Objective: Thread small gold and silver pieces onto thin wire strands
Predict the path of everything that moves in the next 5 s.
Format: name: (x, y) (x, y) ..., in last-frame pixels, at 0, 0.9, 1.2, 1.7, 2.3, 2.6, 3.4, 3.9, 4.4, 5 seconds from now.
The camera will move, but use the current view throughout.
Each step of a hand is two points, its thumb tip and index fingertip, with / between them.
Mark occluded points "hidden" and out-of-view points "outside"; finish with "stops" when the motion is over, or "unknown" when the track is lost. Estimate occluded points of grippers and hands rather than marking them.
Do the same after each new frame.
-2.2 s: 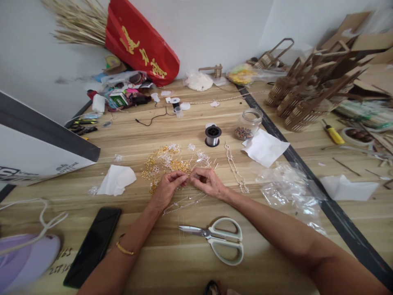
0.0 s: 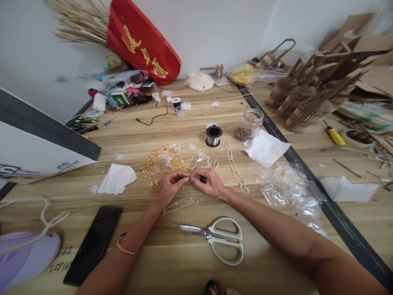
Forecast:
thin wire strand with small beads: (190, 176) (187, 175) (187, 176) (186, 174) (176, 171) (175, 171) (178, 174) (179, 174) (181, 171) (182, 170)
left hand: (190, 180)/(190, 178) (187, 175)/(187, 177) (186, 175)/(186, 177) (184, 173)/(184, 175) (170, 166)/(170, 167) (169, 166)/(169, 167) (171, 168)/(170, 170) (176, 171)/(175, 173) stops
right hand: (192, 180)/(192, 183) (189, 181)/(191, 182) (188, 181)/(190, 179) (190, 179)/(189, 180) (190, 180)/(191, 183) (191, 180)/(191, 183) (190, 179)/(191, 183) (190, 178)/(191, 182) (198, 168)/(195, 169) (206, 152)/(206, 157)

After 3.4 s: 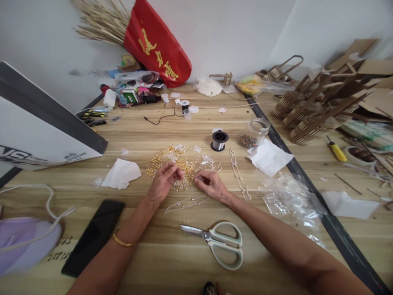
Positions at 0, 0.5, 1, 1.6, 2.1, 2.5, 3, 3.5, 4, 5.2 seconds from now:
thin wire strand with small beads: (184, 174) (186, 174) (188, 171) (189, 170) (195, 181) (206, 184) (206, 189) (211, 186) (218, 187) (215, 185)
left hand: (179, 168)/(177, 169) (183, 170)/(181, 173) (181, 171)/(181, 173) (182, 173)/(182, 176) (194, 181)/(194, 184) (204, 183)/(205, 187) (203, 188)/(204, 191) (206, 184)/(209, 185) (216, 192)/(221, 193) (213, 189)/(215, 190)
right hand: (195, 181)/(196, 184) (195, 179)/(196, 183) (205, 170)/(201, 170) (215, 155)/(213, 160) (197, 189)/(195, 179) (209, 187)/(209, 188) (233, 184)/(232, 185) (227, 196)/(228, 199) (231, 201)/(233, 205) (227, 171)/(228, 175)

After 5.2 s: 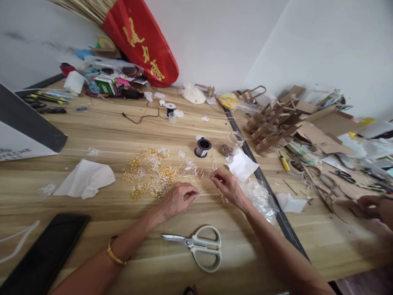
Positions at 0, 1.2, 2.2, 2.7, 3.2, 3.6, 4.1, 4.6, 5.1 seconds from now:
left hand: (198, 196)/(200, 196) (195, 191)/(198, 191) (197, 194)/(200, 194) (196, 194)/(200, 194) (196, 194)/(199, 194) (196, 194)/(199, 194) (196, 193)/(201, 194) (197, 196)/(201, 186) (196, 193)/(200, 187)
right hand: (212, 178)/(212, 181) (205, 171)/(206, 172) (208, 175)/(206, 176) (211, 177)/(210, 179) (208, 176)/(209, 178) (206, 171)/(202, 168) (206, 174)/(206, 175) (208, 176)/(209, 177) (210, 177)/(210, 178)

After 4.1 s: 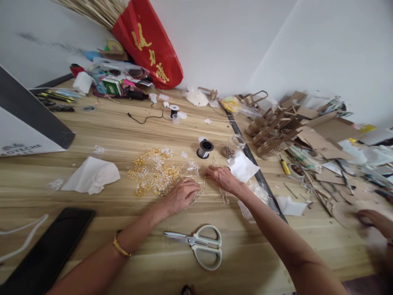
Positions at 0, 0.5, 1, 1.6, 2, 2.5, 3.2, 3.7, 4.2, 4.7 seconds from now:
thin wire strand with small beads: (201, 189) (200, 189) (200, 189) (202, 190) (197, 185) (196, 185) (192, 180) (190, 172) (186, 171) (185, 171)
left hand: (198, 193)/(203, 193) (199, 195)/(203, 186) (198, 192)/(202, 187) (199, 198)/(204, 198) (206, 191)/(208, 185) (203, 191)/(202, 186) (200, 188)/(197, 187) (187, 172)/(185, 174) (182, 167)/(180, 170) (181, 167)/(179, 169)
right hand: (208, 175)/(208, 175) (210, 176)/(211, 177) (211, 177)/(212, 178) (215, 176)/(214, 178) (202, 185)/(199, 186) (197, 186)/(197, 187) (195, 178)/(196, 179) (210, 175)/(209, 177) (207, 178)/(207, 178) (207, 177)/(207, 178)

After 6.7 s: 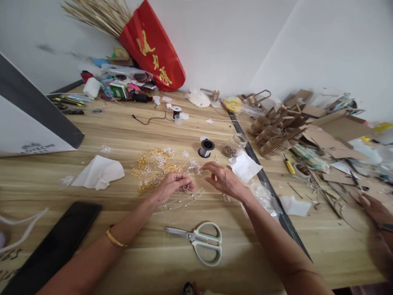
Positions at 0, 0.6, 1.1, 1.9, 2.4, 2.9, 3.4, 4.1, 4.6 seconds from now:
left hand: (192, 181)/(192, 184) (192, 184)/(191, 187) (191, 187)/(190, 190) (188, 181)/(186, 183) (187, 182)/(187, 183) (185, 178)/(185, 181) (186, 179)/(186, 180) (189, 181)/(187, 182) (190, 186)/(189, 189)
right hand: (209, 178)/(201, 171) (193, 186)/(192, 184) (190, 187)/(186, 183) (194, 184)/(190, 184) (194, 183)/(191, 183) (193, 185)/(190, 186) (195, 184)/(193, 186) (196, 180)/(195, 182) (193, 183)/(196, 185)

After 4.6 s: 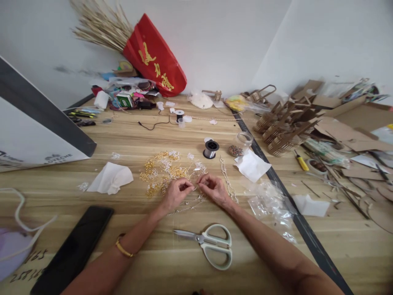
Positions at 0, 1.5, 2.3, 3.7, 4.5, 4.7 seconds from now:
thin wire strand with small beads: (195, 186) (195, 188) (194, 187) (190, 177) stops
left hand: (196, 188)/(195, 191) (196, 187)/(194, 192) (193, 186)/(192, 191) (179, 181)/(181, 181) (172, 181)/(174, 183) (172, 182)/(174, 184)
right hand: (199, 185)/(202, 186) (196, 191)/(194, 190) (197, 188)/(196, 190) (203, 177)/(202, 178) stops

